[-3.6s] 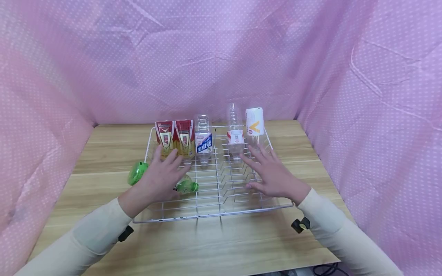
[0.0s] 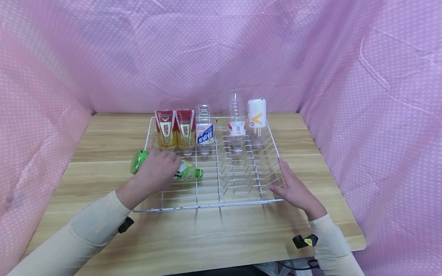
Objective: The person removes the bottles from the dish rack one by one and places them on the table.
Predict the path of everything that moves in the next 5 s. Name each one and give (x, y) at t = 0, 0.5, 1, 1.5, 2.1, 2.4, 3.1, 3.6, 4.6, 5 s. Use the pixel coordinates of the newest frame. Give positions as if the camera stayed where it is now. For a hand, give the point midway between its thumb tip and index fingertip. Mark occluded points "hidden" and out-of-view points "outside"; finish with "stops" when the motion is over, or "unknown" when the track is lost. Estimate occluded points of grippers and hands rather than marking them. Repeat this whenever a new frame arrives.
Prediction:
green tea bottle: (166, 168) (171, 166) (176, 166) (182, 164) (188, 164) (189, 163) (194, 160) (195, 160) (199, 159) (203, 161)
left hand: (171, 171) (175, 169) (180, 171) (185, 170) (189, 169) (190, 169) (192, 167) (192, 167) (196, 168) (201, 168)

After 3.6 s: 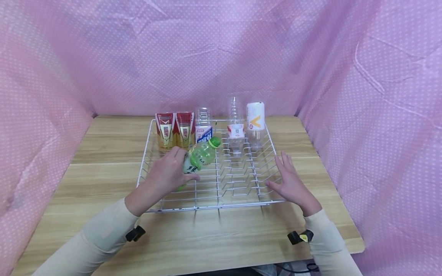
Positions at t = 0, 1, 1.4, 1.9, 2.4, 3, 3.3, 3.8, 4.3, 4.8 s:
green tea bottle: (194, 161) (198, 161) (202, 162) (208, 164) (216, 164) (215, 164) (214, 164) (216, 165) (226, 159) (241, 153)
left hand: (191, 169) (195, 169) (200, 169) (205, 172) (213, 172) (212, 173) (212, 172) (213, 172) (209, 176) (197, 184)
right hand: (270, 170) (248, 165) (238, 167) (226, 171) (213, 181) (211, 179) (209, 178) (212, 178) (219, 174) (235, 168)

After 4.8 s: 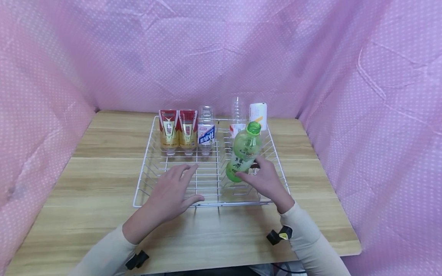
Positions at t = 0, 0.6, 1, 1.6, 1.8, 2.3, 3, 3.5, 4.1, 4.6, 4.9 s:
green tea bottle: (244, 152) (259, 149) (273, 147) (299, 141) (305, 141) (308, 145) (300, 151) (296, 150) (291, 148) stops
left hand: (199, 181) (188, 184) (179, 182) (172, 180) (172, 180) stops
right hand: (237, 167) (252, 163) (265, 160) (289, 152) (295, 150) (298, 152) (293, 158) (289, 158) (285, 156) stops

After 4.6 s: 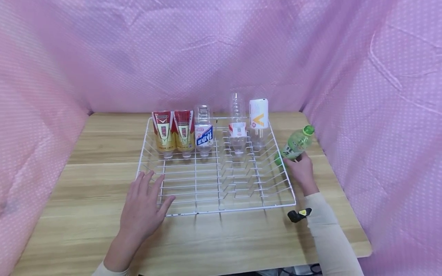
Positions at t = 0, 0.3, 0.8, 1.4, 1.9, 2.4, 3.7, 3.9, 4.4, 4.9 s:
left hand: (165, 188) (164, 187) (163, 188) (163, 189) (163, 189) (168, 185) (199, 149) (206, 143) (220, 134) (229, 123)
right hand: (289, 154) (289, 154) (289, 154) (289, 154) (289, 154) (311, 152) (276, 177) stops

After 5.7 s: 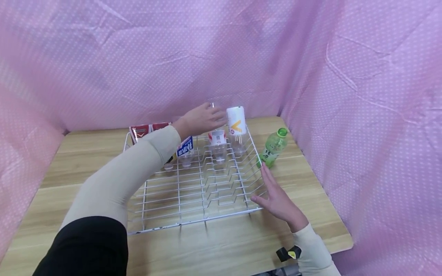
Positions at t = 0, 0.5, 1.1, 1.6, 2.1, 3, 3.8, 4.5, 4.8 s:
clear bottle with red and white label: (217, 133) (219, 133) (216, 131) (216, 133) (210, 141) (207, 150) (209, 158) (212, 162) (214, 164)
left hand: (214, 122) (219, 127) (214, 126) (212, 127) (205, 135) (203, 148) (205, 157) (207, 163) (207, 164)
right hand: (255, 182) (255, 182) (256, 182) (256, 181) (249, 167) (238, 167) (232, 166) (223, 166) (220, 166)

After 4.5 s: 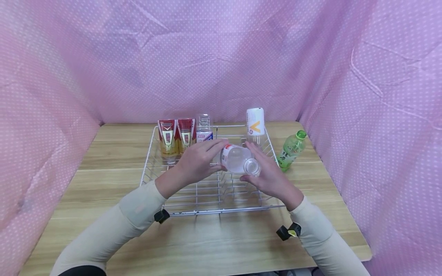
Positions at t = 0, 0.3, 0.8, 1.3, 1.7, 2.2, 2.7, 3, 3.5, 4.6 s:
clear bottle with red and white label: (231, 157) (233, 158) (235, 155) (234, 160) (235, 163) (233, 164) (234, 164) (239, 164) (255, 162) (301, 157)
left hand: (227, 157) (227, 158) (230, 159) (230, 165) (232, 169) (232, 171) (225, 171) (213, 172) (195, 174) (153, 184)
right hand: (242, 162) (238, 162) (234, 165) (232, 167) (232, 170) (232, 173) (232, 175) (235, 176) (251, 174) (290, 169)

